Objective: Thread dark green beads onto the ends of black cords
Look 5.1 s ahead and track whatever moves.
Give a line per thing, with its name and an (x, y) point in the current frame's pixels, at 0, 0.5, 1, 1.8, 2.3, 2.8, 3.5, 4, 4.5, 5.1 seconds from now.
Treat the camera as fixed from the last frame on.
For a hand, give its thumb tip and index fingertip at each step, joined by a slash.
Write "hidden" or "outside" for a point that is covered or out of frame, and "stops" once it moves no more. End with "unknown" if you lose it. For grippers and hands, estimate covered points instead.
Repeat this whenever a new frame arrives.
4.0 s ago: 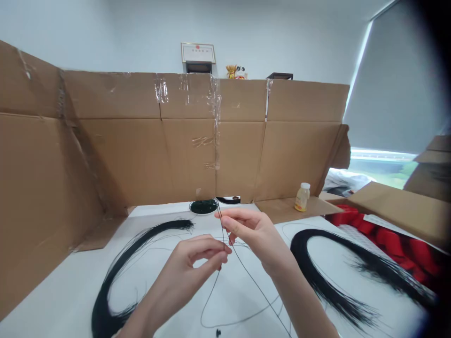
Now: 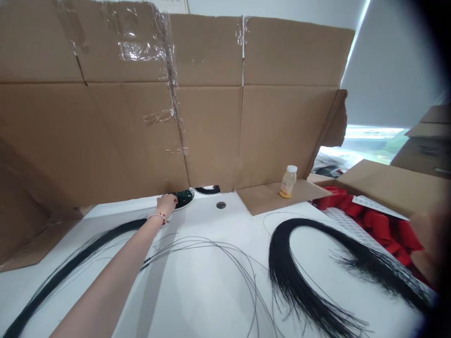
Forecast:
left hand: (179, 204)/(177, 199) (182, 201)/(181, 198) outside outside/(57, 330) outside outside outside outside/(22, 325) outside/(27, 336) outside

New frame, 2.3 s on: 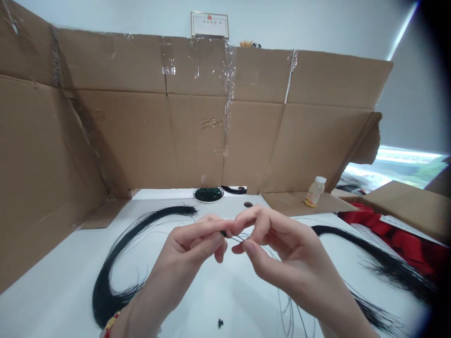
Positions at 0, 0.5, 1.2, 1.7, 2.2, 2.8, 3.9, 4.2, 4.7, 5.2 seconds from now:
thin black cord: (238, 238) (237, 238) (234, 234) (233, 232) (231, 235) (231, 238) (230, 238) (231, 239) (233, 242) (232, 230)
dark green bead: (224, 233) (223, 234) (224, 230) (223, 226) (223, 228) (222, 232) (222, 232) (223, 231) (226, 235) (237, 232)
left hand: (224, 232)/(235, 236) (223, 234)/(235, 227) (223, 233)/(234, 221) (225, 228)/(226, 218) (225, 228)/(224, 226) (223, 228)/(224, 230) (225, 229)/(226, 230) (227, 229)/(225, 227) (228, 232)/(230, 234) (227, 232)/(225, 222)
right hand: (239, 241)/(259, 257) (237, 242)/(259, 259) (236, 242)/(257, 258) (235, 239)/(249, 254) (231, 240)/(245, 255) (231, 244)/(250, 259) (231, 244)/(250, 258) (236, 249)/(248, 260) (234, 251)/(254, 262) (238, 235)/(250, 249)

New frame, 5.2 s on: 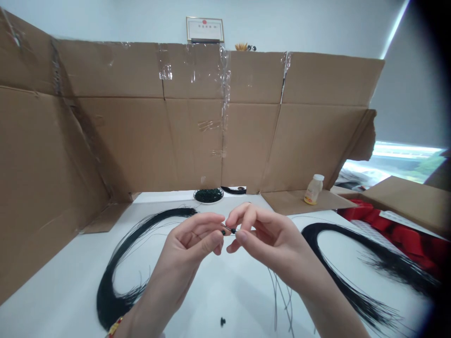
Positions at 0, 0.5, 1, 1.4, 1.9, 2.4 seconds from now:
thin black cord: (228, 228) (228, 236) (227, 237) (227, 236) (228, 236) (234, 239)
dark green bead: (233, 230) (234, 240) (232, 240) stops
right hand: (234, 232)/(246, 246) (236, 247)/(257, 255) (232, 250)/(257, 258) (232, 249)/(254, 258) (231, 247)/(253, 259) (229, 243)/(247, 256)

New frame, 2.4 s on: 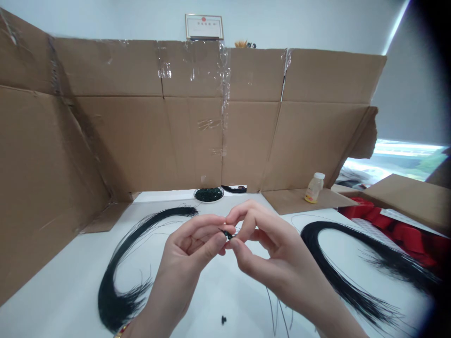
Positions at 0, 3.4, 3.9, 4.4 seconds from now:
thin black cord: (234, 238) hidden hidden (338, 334)

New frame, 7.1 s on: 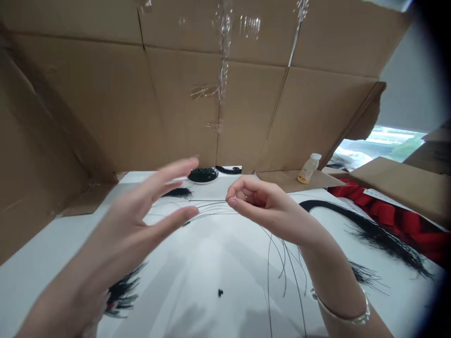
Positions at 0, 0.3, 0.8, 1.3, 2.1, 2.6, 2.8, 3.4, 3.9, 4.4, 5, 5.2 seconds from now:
thin black cord: (268, 268) (284, 258) (291, 256) (309, 268) (329, 284) (350, 293) (341, 290) (308, 266) (265, 265) (254, 271) stops
dark green bead: hidden hidden (251, 194) hidden hidden hidden hidden hidden (289, 208) (295, 223) stops
dark green bead: hidden hidden (245, 194) (257, 199) (271, 196) (281, 193) (285, 192) (282, 199) (279, 206) (274, 219) stops
dark green bead: hidden hidden hidden hidden hidden hidden hidden (212, 221) (222, 203) (218, 209) stops
dark green bead: hidden hidden hidden hidden hidden hidden hidden hidden (219, 200) (214, 207) stops
left hand: (205, 198)/(200, 171) (217, 196)/(217, 202) (218, 193)/(217, 203) (223, 198)/(222, 209) (212, 297)/(218, 301) (211, 292)/(222, 302) (210, 290)/(219, 306) (215, 223)/(213, 228) (220, 201)/(220, 203) (216, 207)/(215, 208) (217, 212)/(217, 212) (218, 212)/(219, 213)
right hand: (227, 199)/(232, 208) (234, 196)/(240, 203) (234, 207)/(234, 206) (232, 202)/(228, 206) (272, 186)/(273, 190) (270, 193)/(271, 204) (264, 194)/(266, 206) (239, 193)/(245, 202) (243, 208)/(263, 221) (236, 221)/(263, 234) (235, 223)/(265, 235) (236, 226)/(264, 236)

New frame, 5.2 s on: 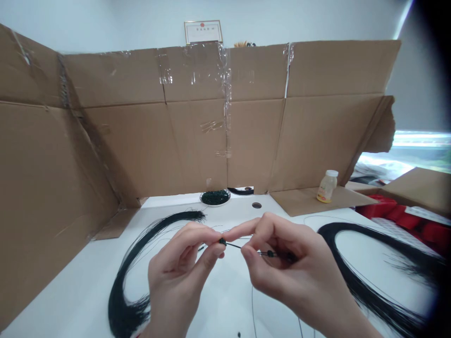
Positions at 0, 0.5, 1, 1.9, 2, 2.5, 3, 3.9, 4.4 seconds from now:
dark green bead: (290, 256) (289, 254) (289, 256) (276, 250) (275, 250) (286, 251) (289, 256) stops
dark green bead: (270, 253) (269, 250) (266, 251) (259, 246) (257, 246) (269, 247) (269, 252) stops
dark green bead: (223, 242) (226, 242) (225, 240) (229, 245) (227, 244) (236, 242) (235, 246) stops
left hand: (222, 243)/(222, 244) (223, 244)/(227, 247) (220, 244)/(229, 244) (228, 246)/(228, 249) (227, 244)/(222, 240) (218, 232)/(220, 233) (220, 233)/(222, 234) (224, 235)/(222, 229) (228, 236)/(223, 230)
right hand: (238, 256)/(261, 267) (237, 250)/(259, 265) (237, 251)/(253, 264) (231, 247)/(240, 258) (231, 244)/(238, 255) (237, 245)/(254, 260) (238, 252)/(255, 265) (238, 254)/(252, 265) (237, 256)/(252, 266)

